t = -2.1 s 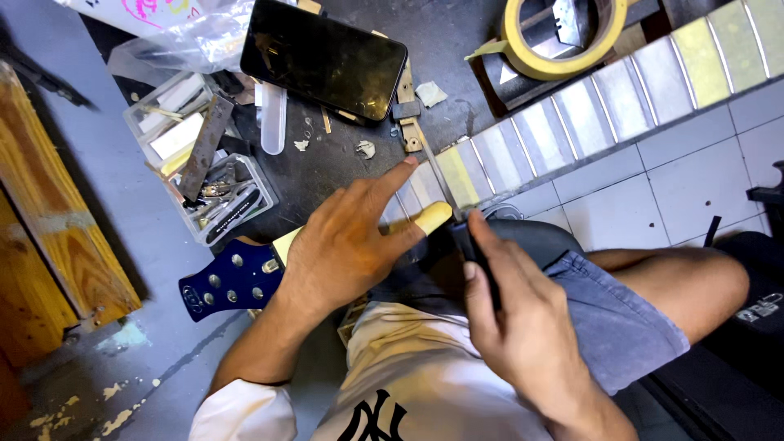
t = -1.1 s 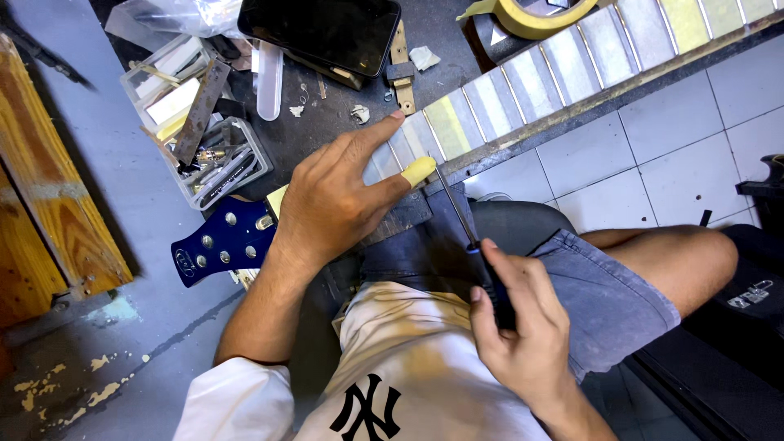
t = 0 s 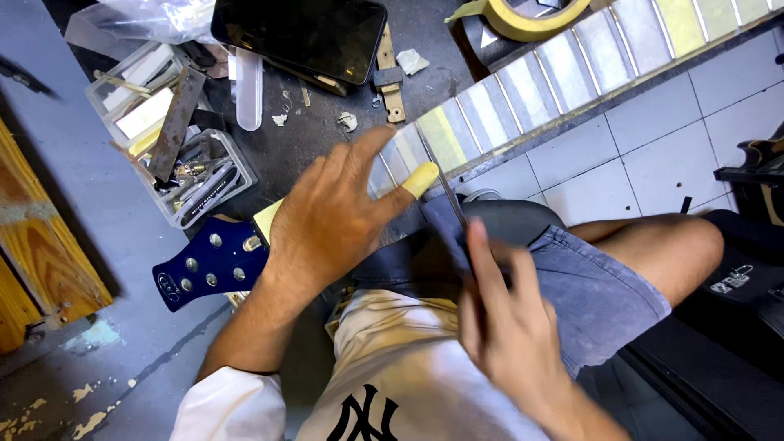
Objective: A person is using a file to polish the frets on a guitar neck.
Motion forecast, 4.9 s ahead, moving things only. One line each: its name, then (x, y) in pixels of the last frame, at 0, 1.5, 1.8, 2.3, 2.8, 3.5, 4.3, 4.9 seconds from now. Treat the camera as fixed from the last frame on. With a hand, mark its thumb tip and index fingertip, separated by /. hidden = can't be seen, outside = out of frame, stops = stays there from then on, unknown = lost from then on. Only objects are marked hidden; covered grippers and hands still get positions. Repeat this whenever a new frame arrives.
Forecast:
metal file with black and blue handle: (467, 233) (470, 237) (443, 181) (457, 220) (447, 194) (477, 262) (450, 200) (465, 250)
left hand: (394, 194)/(423, 168) (400, 187)/(415, 172) (395, 186)/(419, 166) (389, 188)/(411, 172) (388, 184)/(413, 171) (377, 192)/(423, 172) (387, 199)/(414, 179) (394, 193)/(403, 188)
right hand: (471, 283)/(480, 228) (476, 289)/(473, 240) (461, 242)/(444, 182) (462, 279)/(455, 220) (459, 250)/(446, 199) (479, 304)/(474, 267) (462, 249)/(450, 204) (474, 290)/(466, 257)

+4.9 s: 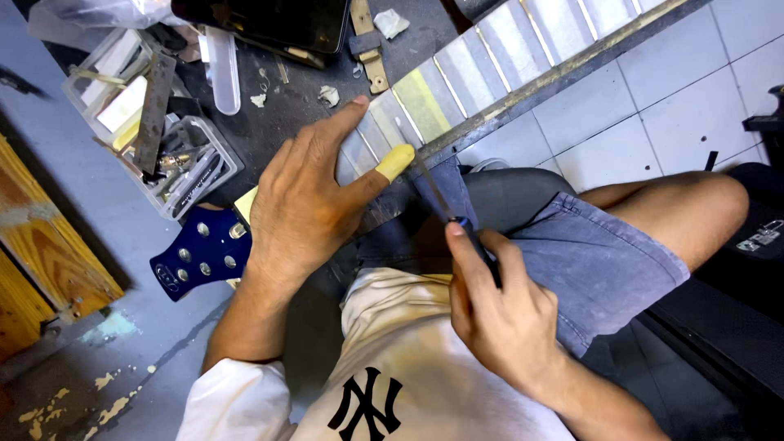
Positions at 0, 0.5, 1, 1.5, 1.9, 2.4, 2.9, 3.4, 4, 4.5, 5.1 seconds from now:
metal file with black and blue handle: (457, 223) (462, 213) (525, 187) (488, 147) (486, 138) (474, 146) (473, 134) (510, 146) (540, 160) (542, 164) (549, 165)
crumpled scrap of masking tape: hidden hidden hidden hidden hidden hidden hidden hidden hidden (388, 93) (416, 201)
left hand: (377, 168)/(385, 161) (358, 173)/(412, 146) (385, 166)/(358, 165) (370, 148)/(355, 149) (366, 152)/(354, 151) (367, 155)/(354, 159) (371, 157)/(358, 153) (415, 161)/(414, 166) outside/(252, 45) (383, 88)/(364, 12) (411, 197)/(416, 170)
right hand: (469, 264)/(457, 230) (465, 257)/(463, 213) (492, 226)/(538, 143) (429, 169)/(424, 143) (427, 150)/(426, 148) (417, 160)/(429, 151) (421, 153)/(421, 165) (456, 175)/(457, 178) (488, 184)/(484, 186) (492, 187)/(487, 191) (498, 187)/(495, 190)

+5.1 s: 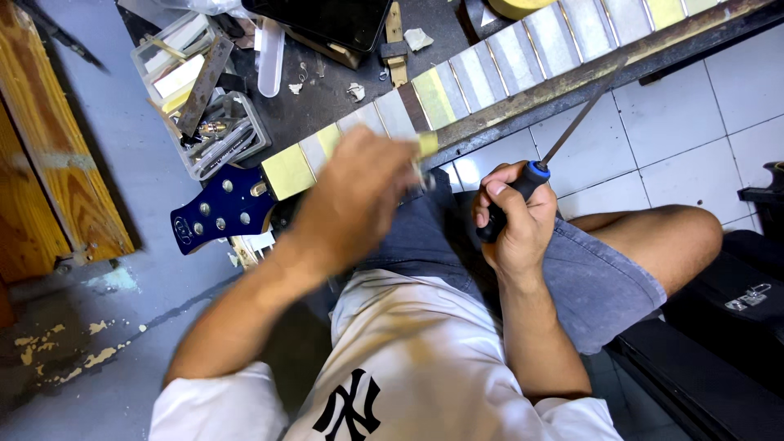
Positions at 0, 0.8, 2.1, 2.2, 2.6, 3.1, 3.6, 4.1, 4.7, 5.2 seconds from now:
metal file with black and blue handle: (539, 169) (509, 200) (549, 212) (558, 218) (575, 222) (584, 221) (586, 219) (541, 263) (540, 250) (539, 244)
crumpled scrap of masking tape: (419, 176) (450, 223) hidden hidden hidden hidden hidden (479, 222) (484, 243) (485, 244)
left hand: (415, 173)/(422, 149) (433, 216)/(425, 211) (452, 160)/(443, 169) (437, 138)/(447, 143) (427, 78)/(421, 86) (400, 60)/(395, 62) (430, 150)/(443, 155) (471, 222)/(487, 162) (474, 244)/(474, 207) (470, 242)/(463, 214)
right hand: (493, 184)/(490, 187) (453, 222)/(460, 212) (479, 217)/(497, 220) (488, 221)/(507, 222) (504, 223)/(520, 227) (514, 221)/(528, 223) (520, 221)/(532, 222) (469, 253)/(492, 226) (478, 250)/(487, 236) (466, 253)/(491, 241)

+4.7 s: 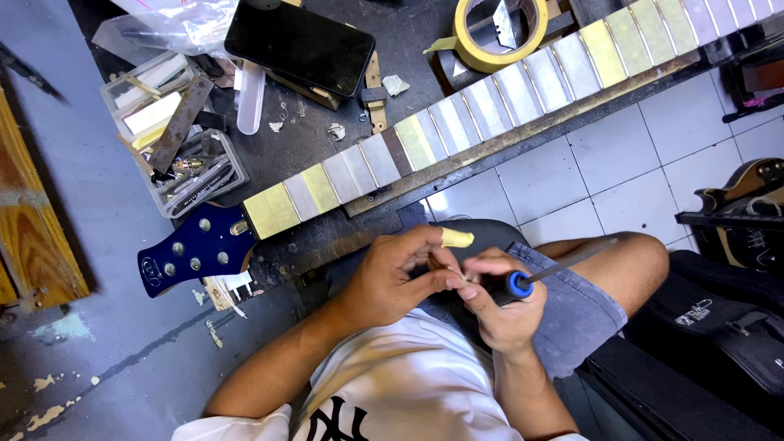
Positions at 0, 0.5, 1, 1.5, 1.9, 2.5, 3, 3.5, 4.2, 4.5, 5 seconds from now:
metal file with black and blue handle: (521, 283) (519, 278) (486, 115) (464, 13) outside (517, 260) (516, 278) (491, 298) (526, 304) (507, 326) (543, 315)
roll of yellow masking tape: (500, 27) (500, 27) (500, 27) outside outside (462, 228) (478, 241) (491, 237) (485, 245) (489, 250) (498, 245)
crumpled scrap of masking tape: (467, 277) (467, 277) (436, 166) (404, 49) stops
left hand: (459, 279)/(458, 243) (454, 276)/(446, 249) (418, 264)/(417, 247) (399, 253)/(402, 239) (385, 250)/(388, 231) (428, 220)/(405, 193) (440, 236)/(430, 219) (440, 228)/(418, 220) (441, 255)/(426, 239) (439, 246)/(422, 240) (346, 192)/(315, 196)
right hand: (463, 285)/(471, 271) (452, 288)/(474, 276) (457, 118)/(461, 120) (472, 50)/(499, 45) (488, 25)/(479, 17) (483, 284)/(471, 271) (465, 257)/(474, 237) (456, 255)/(463, 241) (473, 264)/(487, 246) (465, 278)/(477, 263) (486, 263)/(500, 251)

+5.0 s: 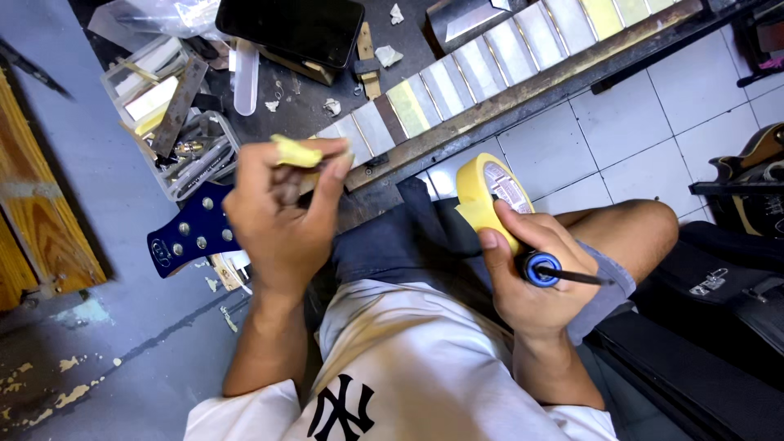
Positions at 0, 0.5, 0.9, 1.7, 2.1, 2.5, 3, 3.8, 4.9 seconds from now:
metal file with black and blue handle: (544, 269) (546, 255) (548, 251) (547, 254) (529, 252) (505, 260) (479, 272) (488, 254) (491, 248)
roll of yellow masking tape: (496, 201) (491, 194) (490, 192) (487, 196) (461, 203) (426, 231) (422, 228) (427, 222) (432, 220)
left hand: (340, 152)/(310, 159) (244, 107)/(223, 118) (249, 105)/(240, 102) (241, 108)/(192, 111) (420, 216)/(394, 161) (420, 209)/(408, 191) (345, 102)/(318, 90) (390, 82)/(369, 38) (388, 81)/(363, 65)
right hand: (485, 221)/(499, 209) (491, 216)/(504, 198) (492, 215)/(507, 196) (489, 220)/(505, 201) (471, 227)/(482, 204) (450, 262)/(450, 220) (437, 274)/(442, 255) (442, 255)/(433, 247) (449, 252)/(438, 246)

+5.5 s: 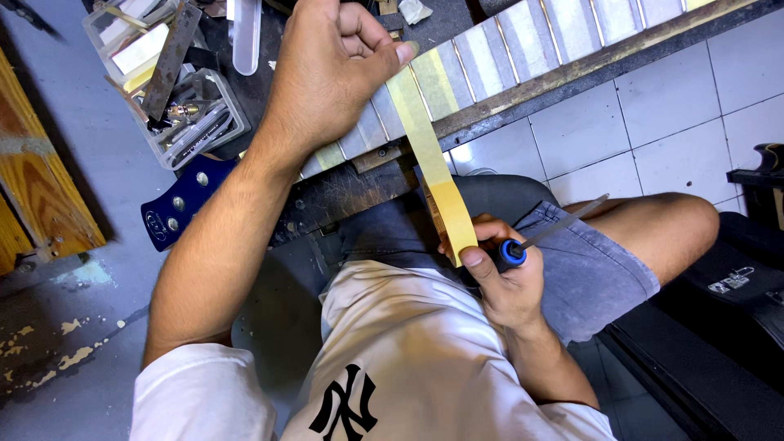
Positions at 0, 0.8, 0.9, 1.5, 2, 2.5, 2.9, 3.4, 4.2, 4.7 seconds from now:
metal file with black and blue handle: (514, 252) (509, 245) (508, 245) (494, 230) (534, 211) outside outside outside outside outside
roll of yellow masking tape: (450, 220) (450, 217) (450, 216) (444, 199) (450, 195) (449, 190) (448, 183) stops
left hand: (414, 46)/(384, 31) (457, 146)/(408, 43) (453, 147)/(403, 42) (458, 145)/(401, 34) (437, 214)/(414, 212) (442, 217)/(417, 217) (445, 207)/(429, 205) (451, 207)/(435, 209) stops
right hand: (468, 253)/(456, 244) (464, 243)/(455, 235) (464, 241)/(454, 234) (453, 225)/(453, 218) (494, 191)/(494, 180) outside outside outside outside outside

